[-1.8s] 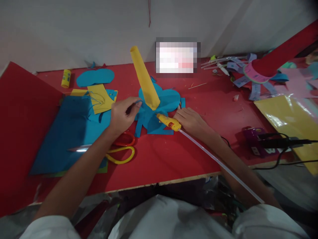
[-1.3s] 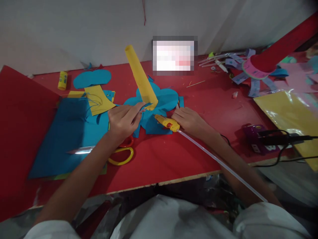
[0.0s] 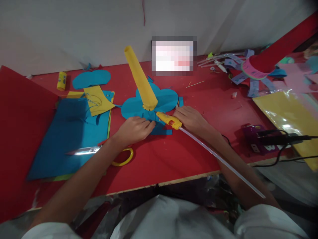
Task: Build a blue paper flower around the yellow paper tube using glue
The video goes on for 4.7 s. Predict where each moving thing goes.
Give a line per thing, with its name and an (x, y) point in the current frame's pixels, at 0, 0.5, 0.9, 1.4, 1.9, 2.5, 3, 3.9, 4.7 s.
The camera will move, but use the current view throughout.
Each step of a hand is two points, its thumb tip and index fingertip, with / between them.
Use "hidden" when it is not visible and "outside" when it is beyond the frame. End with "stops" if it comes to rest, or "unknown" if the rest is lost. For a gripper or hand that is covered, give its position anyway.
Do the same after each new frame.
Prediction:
left hand: (151, 125)/(151, 125) (153, 135)/(148, 125) (153, 135)/(151, 124) (153, 132)/(152, 121) (152, 131)/(152, 122) (152, 130)/(151, 121) stops

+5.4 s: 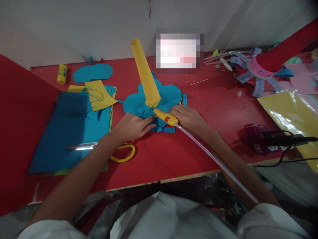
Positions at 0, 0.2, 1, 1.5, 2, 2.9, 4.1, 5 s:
yellow hot glue gun: (166, 118) (166, 117) (168, 115) (172, 115) (170, 116) (171, 116) (171, 118) (184, 105)
blue paper strip: (147, 112) (147, 112) (147, 112) (147, 112) (147, 112) (147, 112) (148, 113) (140, 119)
left hand: (153, 125)/(153, 117) (153, 125)/(152, 118) (153, 125)/(153, 117) (153, 126)/(153, 117) (153, 125)/(153, 117) (153, 125)/(153, 117) (153, 125)/(153, 117) (153, 74)/(143, 53)
right hand: (169, 119)/(170, 119) (168, 119)/(171, 119) (171, 119)/(173, 118) (172, 118)/(176, 118) (173, 118)/(176, 119) (174, 118)/(176, 119) (174, 120)/(174, 120) (182, 108)/(183, 107)

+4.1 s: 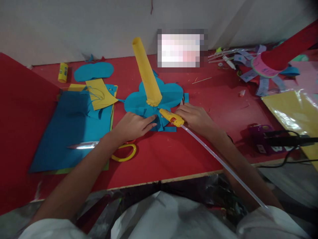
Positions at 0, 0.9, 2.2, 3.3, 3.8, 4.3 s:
yellow hot glue gun: (172, 118) (186, 104) (186, 104) (172, 117) (175, 114) (172, 116)
blue paper strip: (149, 112) (141, 118) hidden hidden hidden hidden
blue paper strip: (168, 129) (168, 129) (168, 129) (168, 129) (172, 133) (168, 140)
blue paper strip: hidden hidden (164, 137) (164, 137) (169, 140) (171, 146)
left hand: (154, 124)/(154, 116) (154, 72)/(144, 50) unknown
right hand: (175, 119)/(175, 119) (184, 107)/(185, 106) (183, 108)/(186, 106) (175, 118)/(174, 118) (176, 117)/(177, 116) (176, 117)/(177, 116)

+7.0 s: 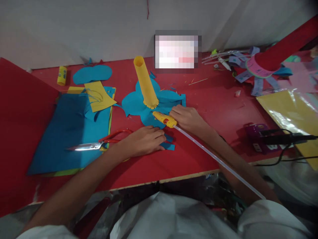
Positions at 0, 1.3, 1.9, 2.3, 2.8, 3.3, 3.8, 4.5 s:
yellow hot glue gun: (165, 119) (171, 117) (173, 115) (174, 116) (170, 118) stops
blue paper strip: (168, 139) (171, 144) (143, 129) (135, 106) (150, 115) (153, 113) (152, 114) (150, 113)
blue paper strip: (168, 146) (168, 150) (165, 140) stops
left hand: (163, 148)/(163, 140) (164, 150)/(169, 147) (151, 119)/(142, 125) (139, 106)/(136, 106) (147, 117)/(149, 116) (150, 121)/(153, 121) (152, 122)/(150, 125) (159, 130)/(153, 124)

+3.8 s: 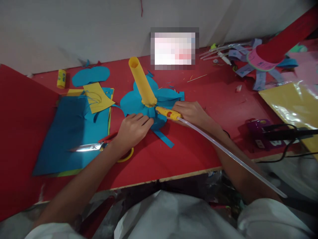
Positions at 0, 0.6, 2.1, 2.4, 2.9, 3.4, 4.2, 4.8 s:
left hand: (150, 122)/(148, 125) (157, 129)/(152, 123) (155, 128)/(152, 118) stops
right hand: (169, 117)/(173, 116) (168, 119)/(170, 118) (167, 116)/(174, 117) (166, 118)/(171, 118) (165, 118)/(170, 118) (164, 120)/(169, 118) (171, 116)/(176, 116) (166, 117)/(172, 118)

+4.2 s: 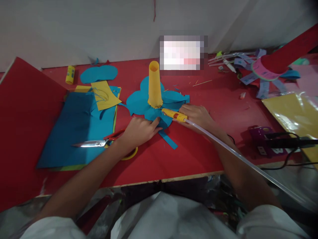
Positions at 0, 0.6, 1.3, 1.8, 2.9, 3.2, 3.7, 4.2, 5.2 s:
yellow hot glue gun: (175, 116) (171, 117) (172, 116) (168, 117) (179, 114) (191, 105) (193, 101) (191, 101) (194, 101)
left hand: (159, 129)/(156, 119) (160, 129)/(157, 118) (160, 129)/(157, 119) (159, 129)/(157, 118) (158, 120)/(156, 117) (167, 85)/(160, 68) (168, 80)/(161, 74) (161, 82)/(157, 78) (163, 91)/(160, 82)
right hand: (176, 117)/(181, 118) (172, 119)/(177, 120) (174, 117)/(179, 119) (169, 120)/(174, 120) (177, 118)/(181, 117) (184, 111)/(188, 109) (185, 106)/(188, 107) stops

